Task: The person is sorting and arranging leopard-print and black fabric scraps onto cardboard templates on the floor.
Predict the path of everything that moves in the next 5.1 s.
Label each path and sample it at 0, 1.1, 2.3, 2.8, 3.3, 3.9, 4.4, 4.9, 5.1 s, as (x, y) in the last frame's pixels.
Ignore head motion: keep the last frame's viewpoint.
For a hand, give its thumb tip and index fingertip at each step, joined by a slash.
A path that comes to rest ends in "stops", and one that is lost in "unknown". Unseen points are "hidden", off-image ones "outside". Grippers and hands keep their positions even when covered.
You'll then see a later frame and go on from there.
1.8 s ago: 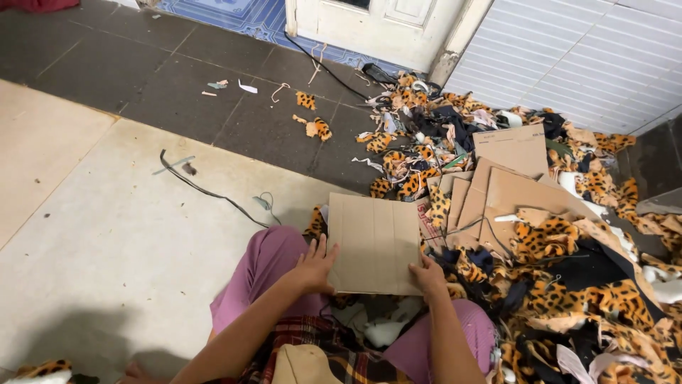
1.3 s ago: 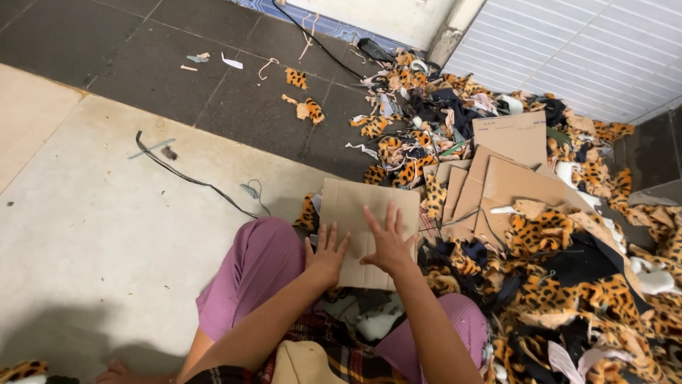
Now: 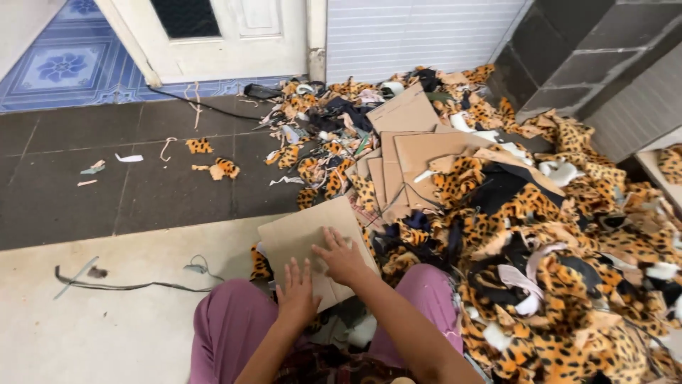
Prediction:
wide black fabric scrap: (499, 191) (487, 214) (340, 264) (310, 270) (312, 268) (316, 254) stops
small oblong leopard-print scrap: hidden hidden hidden hidden hidden (426, 238) (408, 272) (342, 248) (342, 259)
left hand: (319, 297)/(306, 260) (453, 254)/(471, 227) (300, 281)/(317, 273) (281, 291)/(293, 282) (271, 290)/(282, 284) (377, 265)/(384, 238) (390, 264)/(391, 253) (320, 262)/(322, 251) (321, 273)/(324, 252)
right hand: (330, 272)/(313, 246) (461, 253)/(458, 250) (352, 236)/(357, 237) (348, 236)/(359, 240) (337, 253)/(343, 252) (418, 244)/(430, 241) (403, 256)/(395, 251) (357, 245)/(356, 238) (366, 246)/(364, 248)

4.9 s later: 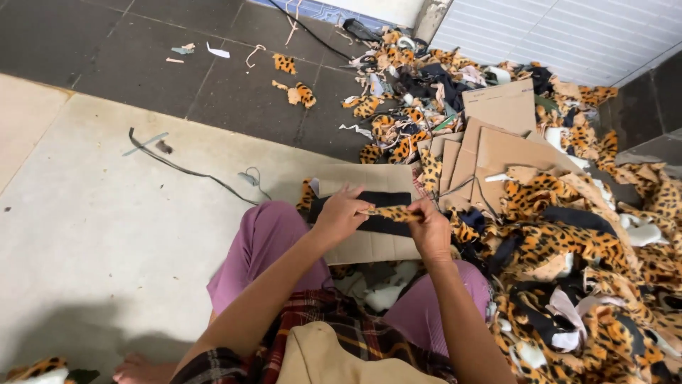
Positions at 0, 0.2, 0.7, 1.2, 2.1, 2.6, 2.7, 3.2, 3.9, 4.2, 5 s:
small oblong leopard-print scrap: (394, 213) (388, 224) (396, 238) stops
jagged leopard-print scrap: hidden hidden hidden hidden (478, 244) (350, 274) (352, 274) (347, 247) (343, 227) stops
left hand: (368, 217)/(372, 209) (362, 229)/(372, 210) (369, 259)/(382, 227) (512, 275)/(525, 245) (459, 239)/(447, 211) (347, 250)/(358, 237) (343, 247)/(355, 232) (343, 251)/(343, 233) (340, 253)/(346, 220) (435, 251)/(456, 217) (498, 283)/(521, 252)
right hand: (407, 216)/(410, 210) (413, 222)/(410, 222) (402, 251)/(407, 218) (524, 261)/(541, 264) (492, 241)/(501, 223) (348, 265)/(357, 229) (350, 272)/(361, 233) (359, 237)/(367, 222) (355, 246)/(358, 222) (452, 238)/(453, 223) (504, 286)/(505, 273)

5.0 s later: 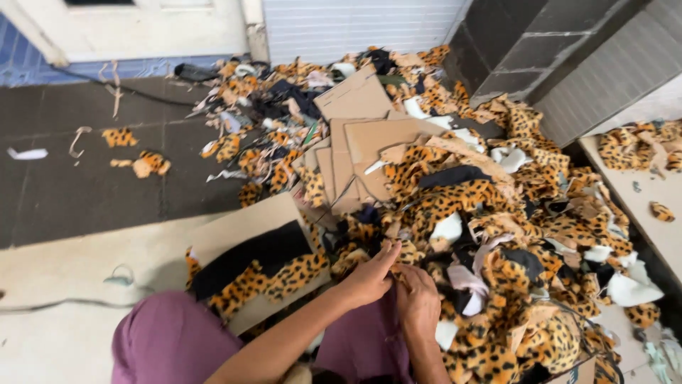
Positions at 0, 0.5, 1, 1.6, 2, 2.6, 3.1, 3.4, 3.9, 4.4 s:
narrow black fabric strip: hidden (350, 295) (363, 309) stops
short leopard-print scrap: hidden (290, 339) (289, 352) (287, 366) (269, 352) (251, 308) (252, 285) stops
left hand: (390, 282)/(400, 241) (296, 311)/(310, 293) (249, 321)/(259, 302) (250, 346)/(252, 307) (232, 349)/(240, 342) (224, 327)/(226, 322) (224, 336)/(214, 296) (236, 342)/(237, 304) (294, 310)/(288, 273) (404, 265)/(418, 227)
right hand: (402, 279)/(399, 264) (342, 299)/(332, 308) (304, 322)/(309, 322) (278, 379)/(272, 379) (264, 325)/(259, 342) (252, 309)/(248, 297) (242, 297)/(226, 272) (239, 306)/(228, 283) (288, 279)/(272, 259) (417, 231)/(428, 203)

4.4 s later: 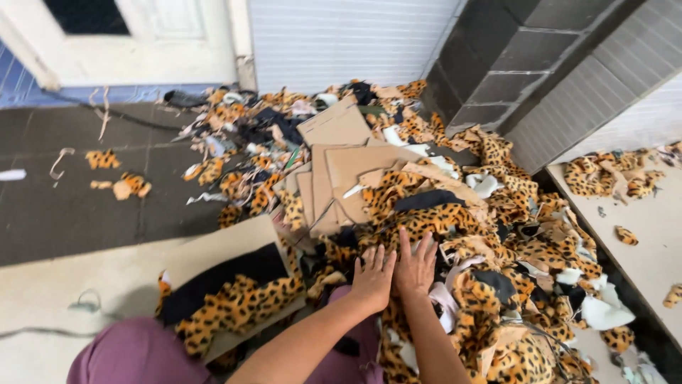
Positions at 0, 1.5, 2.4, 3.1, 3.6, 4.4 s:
long leopard-print scrap: hidden (351, 304) (191, 300) (197, 260) (189, 268) (189, 268)
white fabric strip: hidden outside hidden (255, 314) (255, 314) (237, 348)
left hand: (380, 289)/(394, 252) (266, 312)/(276, 290) (181, 315)/(182, 290) (200, 273)/(184, 252) (267, 279)/(265, 252) (235, 297)/(246, 284)
right hand: (395, 255)/(404, 228) (370, 290)/(373, 294) (219, 283)/(219, 281) (206, 278)/(206, 253) (280, 277)/(283, 272) (258, 291)/(258, 298)

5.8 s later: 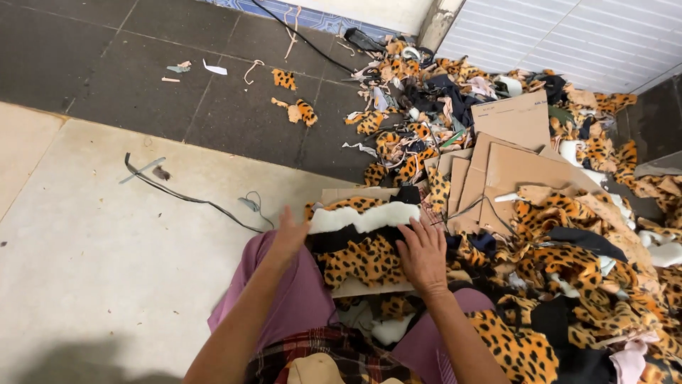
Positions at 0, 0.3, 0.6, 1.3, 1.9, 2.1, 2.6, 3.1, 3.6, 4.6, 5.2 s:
white fabric strip: (363, 219) (363, 215) (344, 223) stops
broad leopard-print scrap: (509, 347) (509, 347) (509, 347) (483, 338) (436, 325) (405, 310) (379, 243) (370, 209) stops
long black fabric scrap: (565, 339) (565, 339) (565, 339) (565, 339) (565, 339) (565, 339) (565, 339) (565, 339) (565, 339) (565, 339) (475, 321)
left hand: (310, 224)/(286, 208) (354, 231)/(345, 207) (352, 243)/(343, 221) (422, 278)/(418, 248) (421, 312)/(407, 288) (383, 300)/(376, 268) (326, 239)/(311, 220) (358, 226)/(344, 203) (376, 238)/(369, 216) (464, 323)/(454, 305) (424, 307)/(428, 305)
right hand: (399, 241)/(401, 227) (362, 232)/(369, 209) (359, 235)/(366, 213) (478, 313)/(492, 306) (426, 295)/(422, 290) (402, 295)/(402, 270) (357, 232)/(342, 216) (379, 213)/(387, 189) (371, 231)/(378, 210) (481, 325)/(479, 321) (420, 314)/(423, 292)

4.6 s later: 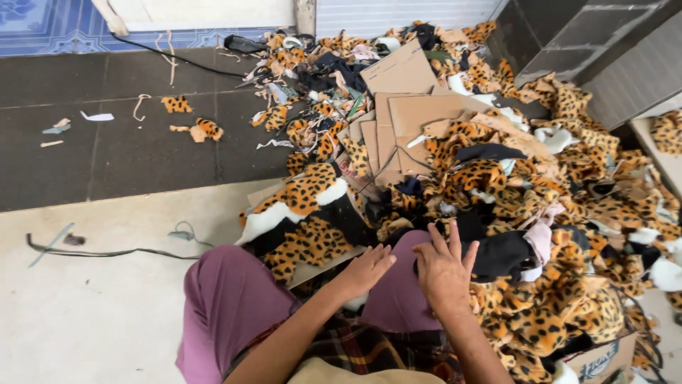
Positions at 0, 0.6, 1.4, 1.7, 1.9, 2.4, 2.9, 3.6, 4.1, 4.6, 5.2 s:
long black fabric scrap: (499, 256) (399, 248) (315, 227) (321, 221) (305, 228) (289, 228) (294, 229) stops
wide leopard-print scrap: hidden hidden hidden hidden hidden hidden hidden (500, 232) (334, 251) (246, 216) (279, 200)
left hand: (397, 257)/(392, 247) (360, 258)/(368, 256) (279, 274)/(286, 278) (270, 275)/(272, 267) (249, 264)/(250, 249) (300, 258)/(290, 233) (303, 266)/(290, 236) (380, 261)/(371, 230) (312, 265)/(316, 240) (214, 246)/(209, 238) (285, 231)/(266, 214)
right hand: (418, 254)/(416, 252) (361, 266)/(357, 246) (338, 190)/(344, 185) (364, 181)/(369, 177) (360, 196)/(366, 189) (292, 233)/(294, 210) (293, 234)/(293, 212) (516, 223)/(518, 227) (335, 228)/(333, 224) (254, 187)/(255, 190) (281, 230)/(276, 208)

